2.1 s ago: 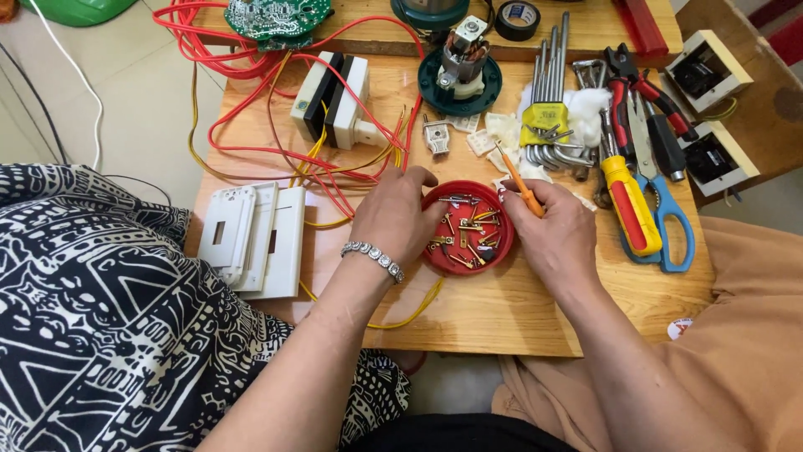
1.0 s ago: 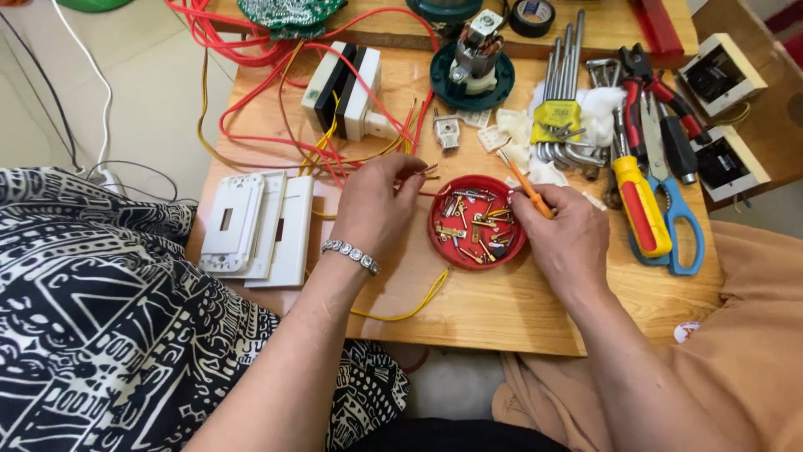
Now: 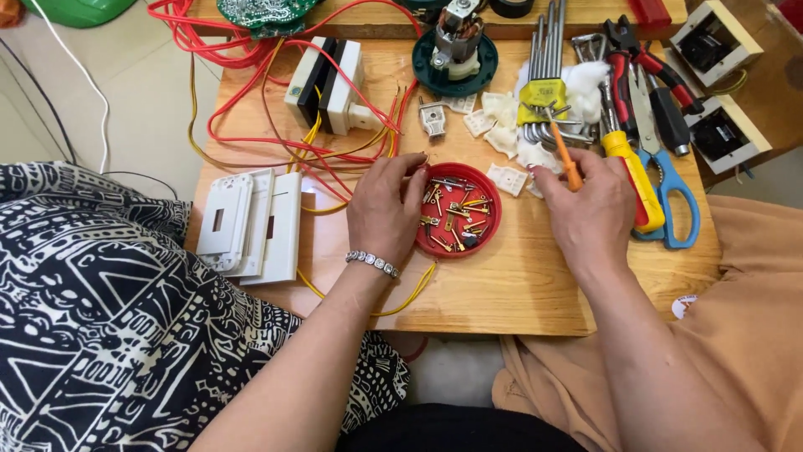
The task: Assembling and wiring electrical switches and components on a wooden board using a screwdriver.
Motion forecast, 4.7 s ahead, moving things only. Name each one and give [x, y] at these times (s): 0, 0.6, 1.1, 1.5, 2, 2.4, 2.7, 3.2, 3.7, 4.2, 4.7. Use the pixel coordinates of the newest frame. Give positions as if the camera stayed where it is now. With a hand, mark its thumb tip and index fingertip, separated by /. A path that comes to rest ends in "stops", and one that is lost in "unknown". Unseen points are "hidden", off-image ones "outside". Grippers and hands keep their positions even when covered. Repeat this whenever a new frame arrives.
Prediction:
orange tester screwdriver: [565, 157] [581, 157] [571, 162] [570, 160] [512, 188] [499, 207] [498, 217] [500, 209] [506, 207] [493, 195] [491, 195]
left hand: [422, 174]/[423, 158] [408, 164]/[407, 152] [396, 157]/[399, 155] [398, 157]/[399, 158] [408, 158]/[405, 160] stops
right hand: [537, 175]/[561, 153] [550, 180]/[574, 166] [539, 187]/[569, 166] [539, 186]/[565, 163] [522, 187]/[515, 171] [526, 211]/[528, 211] [523, 220]/[523, 218] [524, 214]/[525, 210] [529, 210]/[535, 208] [513, 204]/[515, 200] [514, 202]/[520, 198]

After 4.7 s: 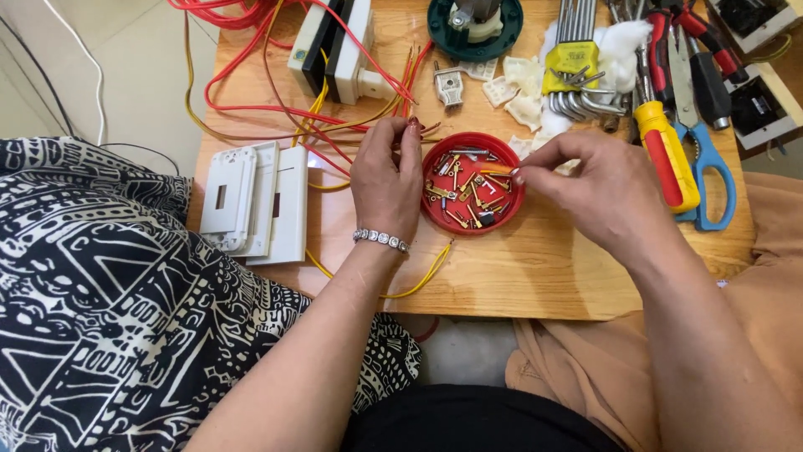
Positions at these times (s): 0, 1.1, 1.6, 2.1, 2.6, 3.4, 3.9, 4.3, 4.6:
orange tester screwdriver: [502, 172] [506, 183] [523, 152] [530, 128] [529, 147] [527, 177] stops
white two-pin plug: [375, 85] [375, 85] [375, 85] [375, 85] [375, 85] [395, 102] [391, 107] [391, 99] [387, 90]
white and black socket box: [350, 50] [350, 50] [350, 50] [350, 50] [350, 50] [379, 65] [374, 56] [372, 50] [366, 37]
bunch of red and yellow wires: [327, 131] [327, 131] [327, 131] [327, 131] [320, 132] [319, 139] [280, 119] stops
left hand: [414, 129]/[412, 132] [419, 132]/[415, 133] [432, 129]/[432, 153] [403, 132]/[377, 105] [427, 128]/[407, 142] [393, 119]/[390, 160] [371, 101]/[343, 91] [366, 69]/[340, 90] [364, 45]/[341, 87]
right hand: [528, 179]/[534, 174] [533, 189]/[536, 184] [551, 158]/[548, 152] [559, 155]/[558, 141] [471, 157]/[462, 147] [430, 140]/[411, 121] [394, 137]/[405, 110] [400, 120]/[406, 110] [401, 117]/[405, 103]

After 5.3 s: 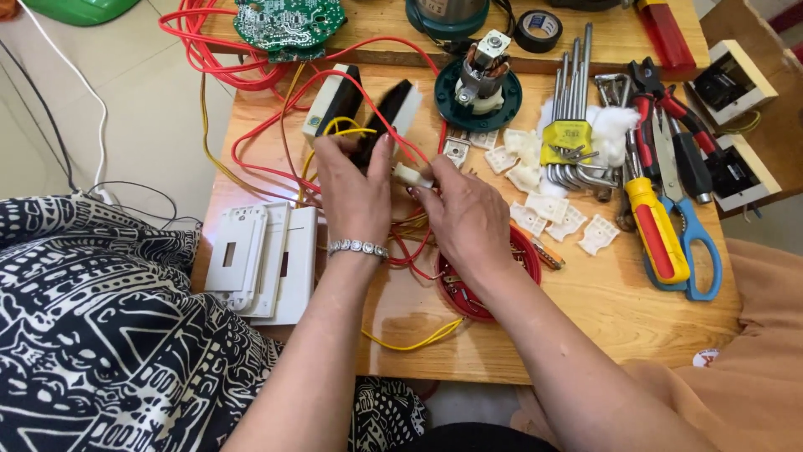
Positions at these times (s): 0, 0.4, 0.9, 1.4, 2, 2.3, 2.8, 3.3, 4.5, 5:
white two-pin plug: [410, 176] [425, 166] [473, 151] [530, 181] [448, 188] [450, 176] [482, 189] [469, 189] stops
white and black socket box: [393, 118] [400, 122] [409, 139] stops
bunch of red and yellow wires: [310, 188] [310, 188] [338, 214] [333, 214] [353, 240] stops
left hand: [387, 133]/[352, 144] [366, 151]/[344, 154] [486, 229]/[448, 172] [436, 191]/[428, 169] [476, 199]/[470, 190] [454, 190]/[449, 175] [491, 212]/[474, 184] [469, 208]/[460, 190] [470, 209]/[460, 183] [469, 207]/[459, 180]
right hand: [420, 193]/[425, 183] [426, 185]/[440, 177] [468, 167]/[488, 151] [510, 199]/[507, 199] [508, 249]/[485, 203] [570, 253]/[566, 236] [550, 269]/[552, 251] [577, 274]/[550, 241] [552, 243]/[557, 267] [536, 247]/[541, 272]

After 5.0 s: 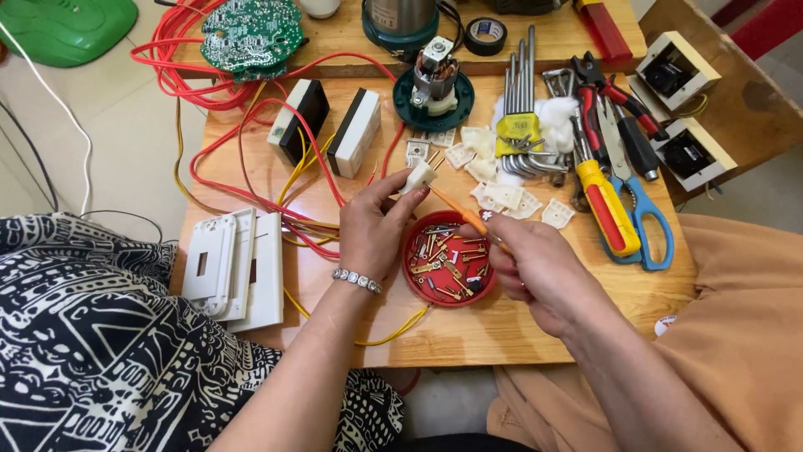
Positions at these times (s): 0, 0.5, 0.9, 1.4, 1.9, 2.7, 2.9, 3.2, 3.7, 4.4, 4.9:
orange tester screwdriver: [469, 217] [464, 219] [457, 219] [447, 211] [455, 215] [494, 226] [496, 205] [495, 189] [451, 206] [454, 205] [467, 210]
round red dish of metal parts: [450, 259] [450, 259] [450, 259] [450, 259] [450, 259] [455, 257] [452, 226] [447, 213] stops
white two-pin plug: [419, 177] [417, 171] [416, 174] [414, 177] [419, 178] [402, 164] [406, 165] [408, 167] [414, 171] [420, 174] [422, 175]
left hand: [422, 195]/[412, 171] [409, 184]/[406, 166] [408, 188]/[405, 169] [407, 193]/[405, 173] [413, 194]/[411, 176] [394, 174]/[398, 166] [396, 177]/[398, 167] [401, 180]/[402, 170] [406, 182]/[406, 173] [416, 190]/[412, 171] [418, 191]/[413, 172]
right hand: [475, 221]/[480, 243] [472, 212]/[483, 233] [469, 222]/[443, 231] [462, 223]/[451, 239] [478, 220]/[463, 223] [483, 236]/[492, 228] [489, 216]/[496, 212] [488, 195]/[490, 190] [463, 220]/[455, 203] [470, 219]/[462, 207] [469, 223]/[463, 205]

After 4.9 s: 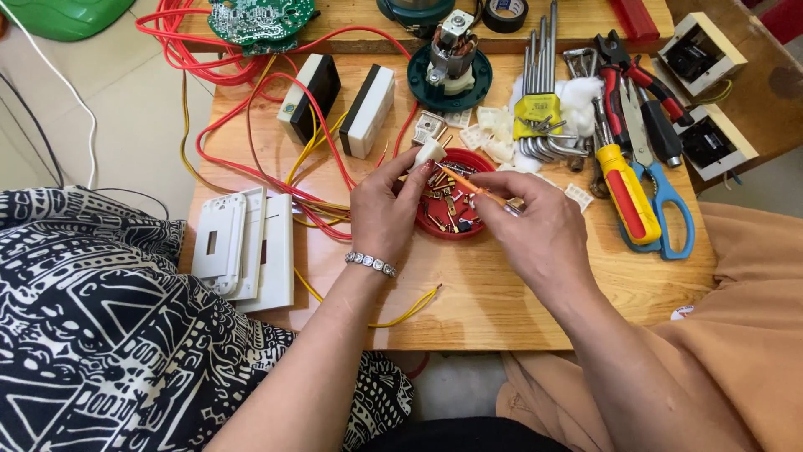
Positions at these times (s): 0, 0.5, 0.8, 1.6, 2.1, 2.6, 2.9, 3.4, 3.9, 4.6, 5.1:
orange tester screwdriver: [477, 190] [479, 192] [471, 187] [479, 187] [494, 196] [516, 196] [513, 187] [463, 190] [463, 184] [466, 184] [475, 186]
white two-pin plug: [430, 153] [433, 156] [435, 155] [440, 160] [441, 167] [448, 186] [445, 165] [430, 156] [434, 157] stops
left hand: [427, 170]/[421, 150] [431, 172]/[426, 153] [433, 166]/[430, 153] [436, 177]/[435, 153] [441, 180]/[437, 153] [453, 200]/[455, 168] [437, 171]/[441, 159] [415, 154]/[423, 158] [422, 155]/[427, 154] [432, 160]/[432, 153] [432, 160]/[433, 153]
right hand: [479, 203]/[473, 185] [482, 207]/[477, 187] [494, 199]/[481, 197] [495, 206]/[492, 185] [505, 219]/[499, 194] [520, 217]/[518, 193] [523, 207]/[521, 186] [486, 208]/[471, 197] [489, 202]/[474, 197] [485, 198]/[480, 197] [491, 205]/[487, 185]

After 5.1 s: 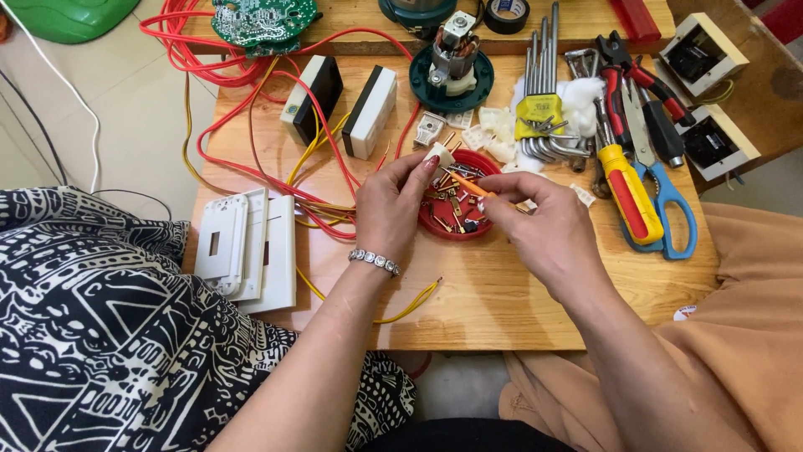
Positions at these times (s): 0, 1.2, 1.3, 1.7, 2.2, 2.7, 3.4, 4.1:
orange tester screwdriver: [476, 188] [475, 193] [475, 190] [519, 186] [519, 176] [528, 158] [499, 152] [494, 142]
white two-pin plug: [439, 157] [441, 162] [442, 163] [445, 176] [452, 164] [457, 168] [465, 190] [467, 192]
left hand: [432, 162]/[433, 155] [436, 168]/[437, 158] [436, 171]/[437, 159] [454, 192]/[447, 164] [447, 174]/[448, 160] [448, 167]/[456, 155] [485, 214]/[475, 170] [490, 211]/[478, 168]
right hand: [491, 207]/[487, 186] [501, 201]/[484, 203] [498, 209]/[491, 192] [532, 205]/[532, 185] [534, 195]/[532, 175] [524, 176]/[518, 174] [493, 163]/[488, 181] [495, 156]/[479, 180]

